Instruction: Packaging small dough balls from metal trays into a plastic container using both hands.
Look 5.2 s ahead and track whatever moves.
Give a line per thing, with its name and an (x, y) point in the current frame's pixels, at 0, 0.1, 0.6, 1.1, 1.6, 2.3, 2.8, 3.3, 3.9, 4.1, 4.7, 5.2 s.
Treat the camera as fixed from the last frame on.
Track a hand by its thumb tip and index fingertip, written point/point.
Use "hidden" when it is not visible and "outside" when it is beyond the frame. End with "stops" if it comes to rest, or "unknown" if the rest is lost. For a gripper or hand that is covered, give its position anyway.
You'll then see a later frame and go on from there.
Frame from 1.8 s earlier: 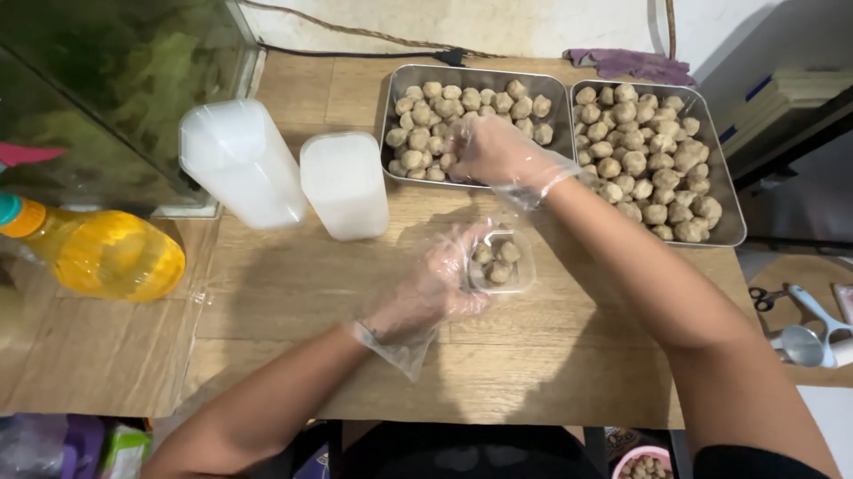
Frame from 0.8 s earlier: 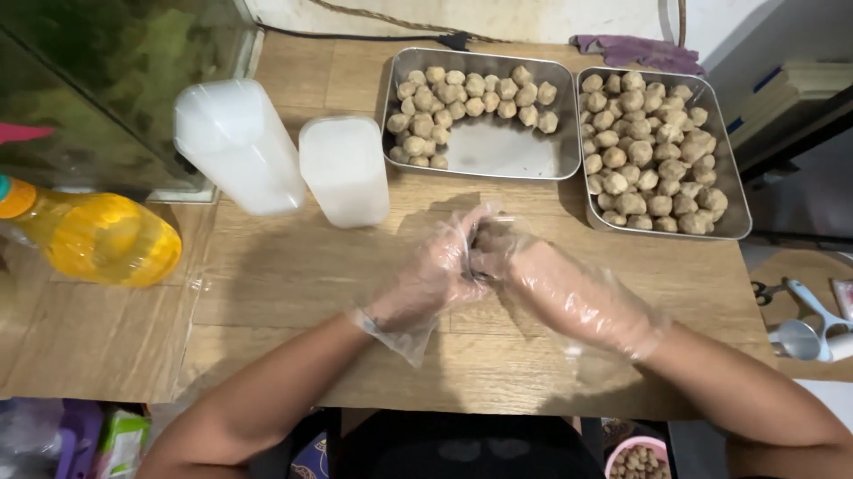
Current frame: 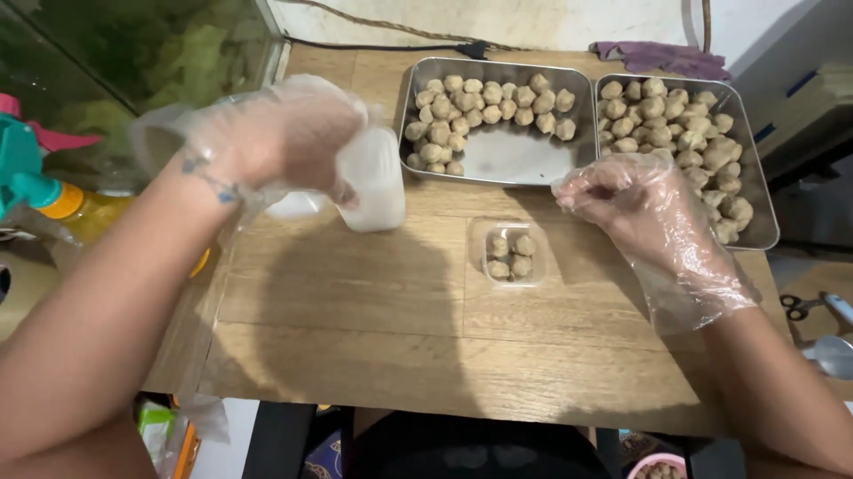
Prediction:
small clear plastic container: (513, 255) (513, 255) (513, 255) (513, 255) (512, 260) (664, 353) hidden hidden hidden hidden hidden hidden
small clear plastic container: hidden hidden hidden hidden hidden hidden hidden hidden (246, 37) (500, 208) (511, 233) (514, 238)
clear plastic lid: (363, 153) (360, 153) (440, 98) (541, 243) (514, 252) (665, 349) hidden hidden hidden hidden hidden hidden
small dough ball: hidden hidden hidden hidden hidden hidden (562, 127) (562, 127) (561, 125) (552, 122) (538, 192) (526, 257)
left hand: (354, 214)/(323, 168) (350, 208)/(338, 152) (450, 184)/(462, 39) (524, 233)/(502, 184) (483, 256)/(489, 240) (514, 272)/(527, 264) (160, 182)/(157, 176) (240, 178)/(187, 219) (270, 114)/(238, 165) (474, 246)/(480, 250) (496, 274)/(501, 270) (504, 269)/(490, 270)
right hand: (565, 198)/(565, 198) (564, 199)/(564, 195) (558, 216)/(556, 138) (545, 286)/(517, 203) (525, 293)/(494, 222) (436, 129)/(438, 143) (540, 185)/(538, 177) (582, 191)/(574, 177) (565, 129)/(554, 140) (566, 159)/(546, 101) (527, 259)/(514, 245) (526, 154)/(529, 143)

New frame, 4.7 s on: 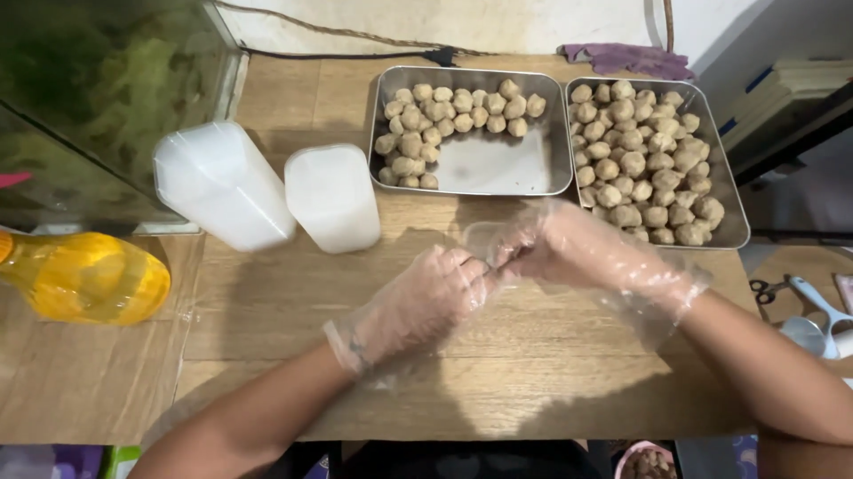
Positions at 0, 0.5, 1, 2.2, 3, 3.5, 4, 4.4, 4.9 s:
small clear plastic container: (493, 249) (497, 256) (495, 258) (499, 257) (498, 256) (510, 265) stops
clear plastic lid: hidden hidden hidden hidden hidden hidden (348, 189) (511, 232) (532, 251)
small dough ball: (518, 203) (509, 271) (509, 271) (509, 271) (509, 271) (509, 271) (509, 271) (509, 271) hidden
small dough ball: (516, 126) (512, 128) (503, 248) (510, 251) (510, 251) (510, 251) (510, 251) hidden hidden
small dough ball: hidden hidden hidden (517, 114) (488, 245) (488, 250) (488, 250) hidden hidden
left hand: (481, 292)/(485, 287) (489, 289)/(475, 289) (483, 290)/(472, 291) (485, 297)/(475, 273) (478, 294)/(470, 277) (392, 234)/(404, 120) (331, 230)/(362, 145) (494, 267)/(493, 184) (509, 269)/(482, 205)
right hand: (512, 276)/(497, 261) (503, 164)/(505, 153) (501, 242)/(494, 236) (519, 160)/(520, 158) (547, 195)/(562, 180) (556, 190)/(553, 195) (548, 200)/(543, 197) (527, 271)/(517, 165) (524, 283)/(510, 191)

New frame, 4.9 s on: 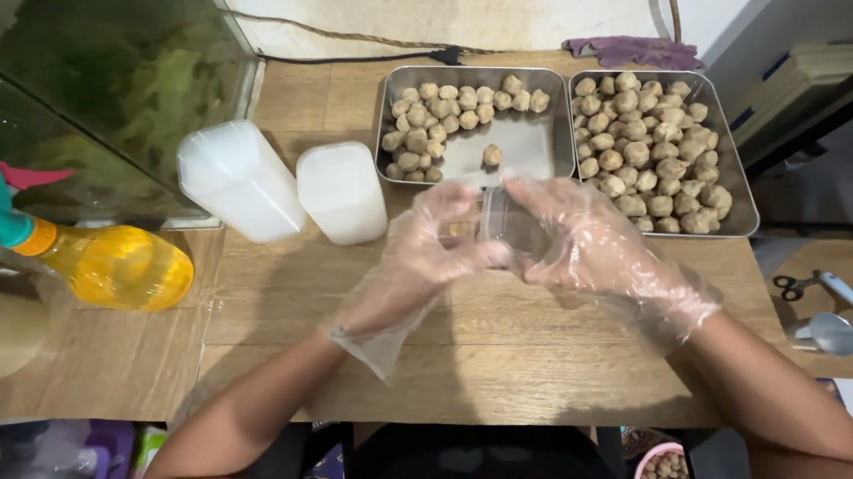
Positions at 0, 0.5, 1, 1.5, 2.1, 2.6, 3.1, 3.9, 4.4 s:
small clear plastic container: (501, 249) (499, 247) (635, 339) (635, 339) hidden hidden hidden hidden hidden
small clear plastic container: hidden hidden hidden hidden (205, 151) (487, 253) (499, 243) stops
clear plastic lid: (513, 226) (499, 239) (635, 334) (635, 334) hidden hidden hidden hidden hidden
small dough ball: (492, 156) (492, 156) (489, 157) (507, 159) (536, 161) (536, 181) (514, 253) stops
small dough ball: hidden hidden hidden hidden hidden hidden (536, 101) (530, 101) (496, 235)
left hand: (502, 251)/(479, 193) (474, 252)/(479, 235) (553, 290)/(551, 260) (222, 191)/(212, 206) (141, 209)/(181, 198) (474, 284)/(474, 299) (488, 283)/(496, 282) (487, 274)/(479, 270) (488, 273)/(490, 256)
right hand: (525, 270)/(508, 180) (513, 288)/(485, 217) (488, 174)/(488, 156) (491, 174)/(495, 168) (539, 169)/(527, 162) (528, 196)/(525, 177) (539, 239)/(540, 223) (521, 148)/(522, 136) (495, 223)/(488, 210)

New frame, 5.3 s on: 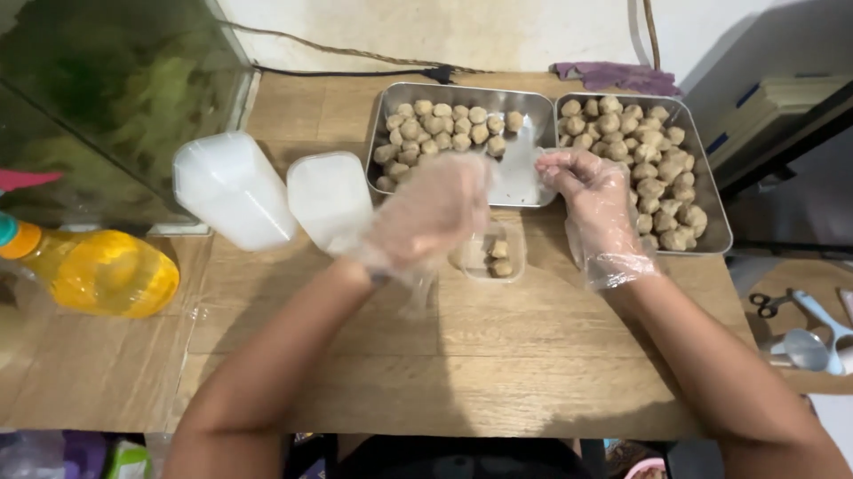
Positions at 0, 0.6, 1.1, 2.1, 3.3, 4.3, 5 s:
small clear plastic container: (493, 250) (493, 250) (493, 250) (493, 250) (486, 253) (655, 368) hidden
clear plastic lid: hidden hidden hidden (333, 155) (487, 245) (655, 364) hidden
small dough ball: (477, 213) (479, 243) (479, 243) (479, 243) hidden hidden hidden
small dough ball: (496, 146) (492, 207) (489, 253) (477, 262) (477, 262) hidden hidden
left hand: (459, 177)/(447, 187) (511, 134)/(522, 143) (494, 240)/(502, 236) (333, 212)/(362, 122) (473, 253)/(466, 237) (253, 163)/(266, 132) (199, 218)/(148, 257)
right hand: (540, 171)/(535, 153) (544, 173)/(538, 164) (544, 174)/(537, 157) (553, 171)/(543, 163) (473, 265)/(473, 217) (457, 144)/(478, 186) (520, 200)/(512, 191)

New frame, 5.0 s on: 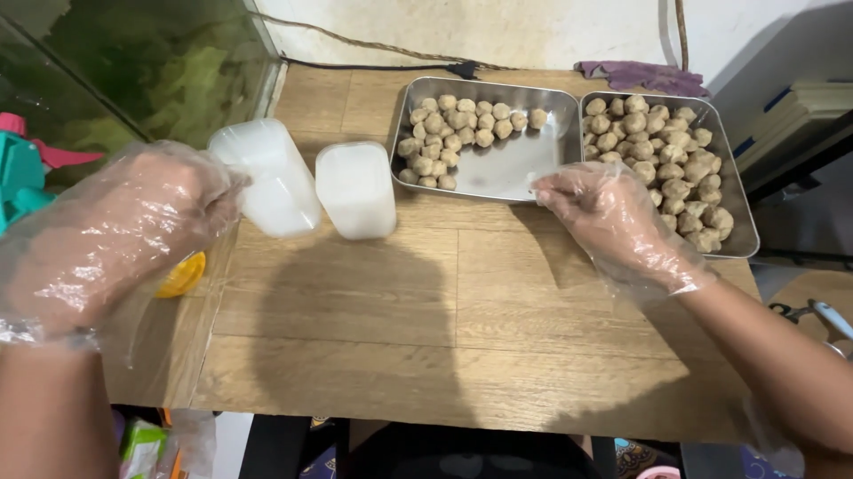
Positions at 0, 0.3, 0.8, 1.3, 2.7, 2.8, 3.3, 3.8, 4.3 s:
small clear plastic container: hidden (249, 146) (461, 226) (508, 286) (503, 281) stops
small dough ball: hidden hidden hidden hidden hidden hidden (475, 164) (501, 288) (510, 299)
left hand: (231, 201)/(182, 236) (230, 211)/(201, 236) (445, 266)/(456, 277) (474, 317)/(468, 318) (504, 329)/(495, 299) (508, 329)/(501, 294) (451, 243)/(454, 229) (453, 154)/(448, 161) (478, 150)/(487, 151)
right hand: (541, 194)/(534, 185) (544, 207)/(536, 200) (545, 230)/(521, 200) (537, 280)/(532, 261) (488, 225)/(485, 213) (448, 194)/(450, 180) (466, 210)/(468, 196) (509, 265)/(502, 246) (536, 217)/(542, 214)

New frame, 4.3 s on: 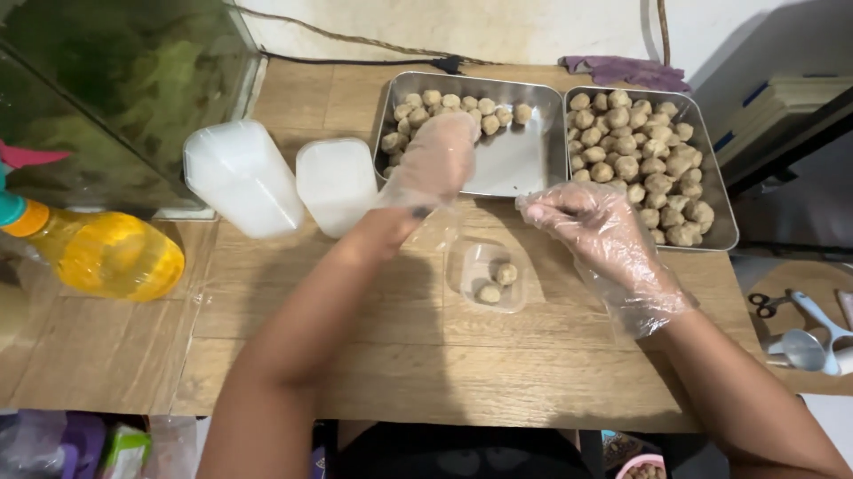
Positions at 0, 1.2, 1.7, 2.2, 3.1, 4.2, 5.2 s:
small clear plastic container: (492, 277) (495, 282) (497, 288) (493, 284) (494, 284) (493, 289) (636, 375)
clear plastic lid: hidden hidden hidden hidden (378, 169) (495, 281) (636, 371)
clear plastic lid: hidden hidden hidden hidden (394, 176) (463, 176) (463, 176)
small dough ball: (467, 133) (478, 272) (478, 272) (478, 272) (478, 272) hidden hidden
left hand: (463, 149)/(472, 150) (449, 163)/(445, 175) (481, 317)/(485, 290) (367, 257)/(388, 196) (347, 198)/(390, 121) (471, 288)/(473, 267) (505, 259)/(508, 233)
right hand: (521, 217)/(527, 214) (504, 269)/(500, 257) (499, 270)/(493, 260) (504, 270)/(497, 258) (501, 251)/(496, 214) (500, 289)/(498, 242) (476, 128)/(484, 143)

